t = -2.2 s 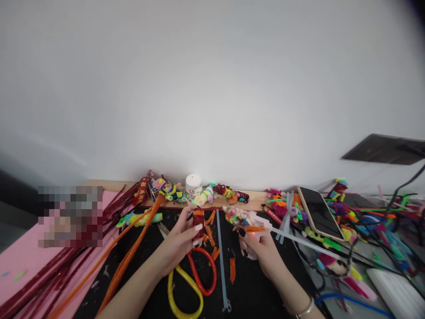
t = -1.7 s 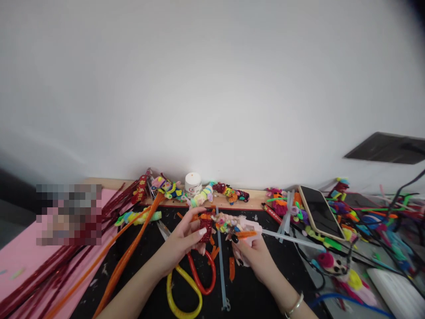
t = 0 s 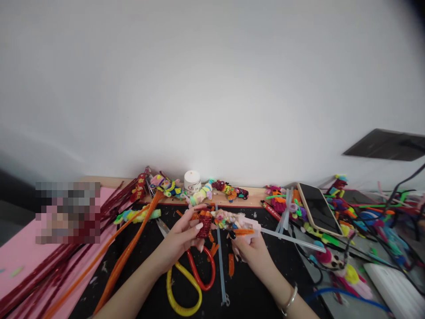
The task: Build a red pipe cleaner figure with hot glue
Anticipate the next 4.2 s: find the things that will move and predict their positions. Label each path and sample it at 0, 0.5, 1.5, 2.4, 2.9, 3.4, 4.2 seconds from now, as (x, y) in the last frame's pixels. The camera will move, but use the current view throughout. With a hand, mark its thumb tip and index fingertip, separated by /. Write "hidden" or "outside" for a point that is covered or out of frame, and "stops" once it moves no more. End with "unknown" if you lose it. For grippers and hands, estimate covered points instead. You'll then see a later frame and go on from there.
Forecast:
left hand: (202, 224)/(206, 205) (201, 223)/(205, 207) (205, 223)/(205, 205) (203, 223)/(205, 204) (200, 220)/(204, 204) (199, 216)/(201, 220) (203, 221)/(205, 219)
right hand: (230, 234)/(235, 242) (232, 234)/(236, 242) (233, 238)/(233, 240) (231, 235)/(228, 231) (231, 234)/(228, 232) (232, 235)/(229, 234) (233, 238)/(230, 240)

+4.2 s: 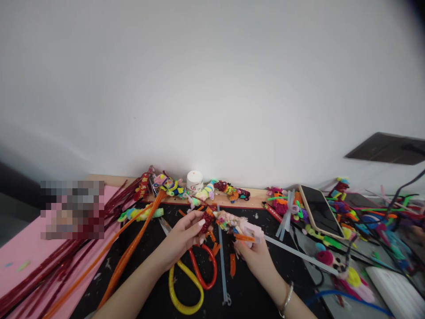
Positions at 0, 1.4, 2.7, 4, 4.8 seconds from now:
red and orange pipe cleaner figure: (207, 221) (201, 213) (201, 216) (205, 215) (206, 214)
left hand: (206, 220)/(207, 219) (201, 217)/(199, 212) (204, 223)/(200, 212) (203, 220)/(197, 218) (202, 216)/(198, 216)

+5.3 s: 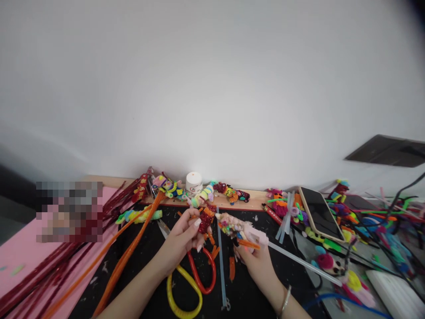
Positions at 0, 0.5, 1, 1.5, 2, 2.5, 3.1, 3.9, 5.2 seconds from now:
red and orange pipe cleaner figure: (206, 219) (205, 219) (201, 212) (217, 239) (216, 241) (209, 232) (209, 233) (214, 236) (218, 244)
pale pink hot glue gun: (246, 232) (247, 233) (235, 222) stops
left hand: (202, 220)/(200, 218) (200, 219)/(201, 217) (198, 219)/(190, 212) (213, 250)/(219, 233) (214, 251)/(222, 229) (209, 240)/(214, 222) (211, 241)/(214, 219) (214, 244)/(216, 228) (216, 251)/(219, 229)

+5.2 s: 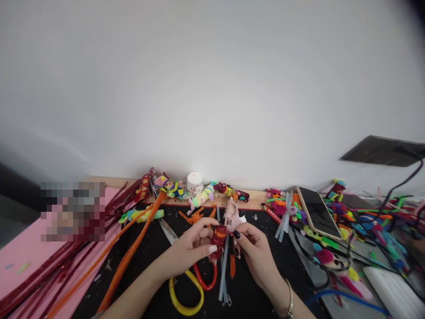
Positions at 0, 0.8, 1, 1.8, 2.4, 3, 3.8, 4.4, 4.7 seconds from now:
left hand: (217, 247)/(220, 227) (217, 249)/(223, 230) (217, 248)/(224, 228) (222, 250)/(223, 227) (222, 248)/(224, 227) (220, 248)/(223, 232) (216, 240)/(218, 233) stops
right hand: (234, 232)/(235, 239) (232, 235)/(234, 240) (232, 234)/(235, 242) (230, 235)/(233, 244) (229, 235)/(232, 243) (230, 237)/(233, 244) (229, 238)/(229, 245) (231, 241)/(228, 250) (225, 253)/(220, 259)

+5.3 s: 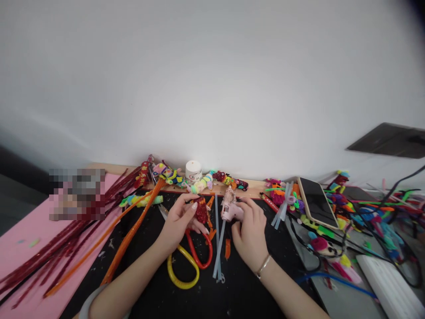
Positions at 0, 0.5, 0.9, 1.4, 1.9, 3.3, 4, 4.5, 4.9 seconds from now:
pale pink hot glue gun: (231, 208) (232, 209) (234, 224) (231, 225) (232, 225) (233, 223) (233, 221) stops
right hand: (240, 224)/(234, 207) (237, 218)/(236, 206) (222, 227)/(225, 223) (221, 232)/(226, 232) (222, 231)/(229, 234) (223, 229)/(228, 231) (224, 227)/(228, 231) stops

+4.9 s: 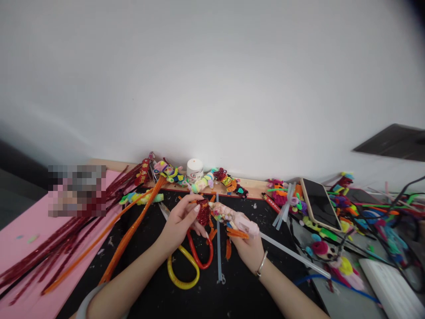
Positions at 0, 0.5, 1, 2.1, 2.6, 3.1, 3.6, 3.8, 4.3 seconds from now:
red and orange pipe cleaner figure: (203, 214) (203, 215) (202, 213) (214, 228) (214, 226) (213, 230) (214, 228) (216, 230) (217, 233)
pale pink hot glue gun: (236, 220) (236, 219) (240, 216) (229, 215) stops
left hand: (200, 205)/(202, 200) (199, 207)/(201, 200) (199, 206)/(201, 199) (210, 229)/(221, 220) (209, 230)/(220, 220) (218, 239)/(221, 222) (218, 239)/(217, 217) (219, 241)/(217, 221) (220, 243)/(220, 218)
right hand: (227, 226)/(228, 230) (228, 225)/(224, 224) (231, 219)/(233, 216) (227, 245)/(220, 247) (231, 236)/(225, 239) (231, 238)/(225, 244) (232, 235)/(224, 241) (233, 235)/(226, 242) (231, 233)/(228, 240)

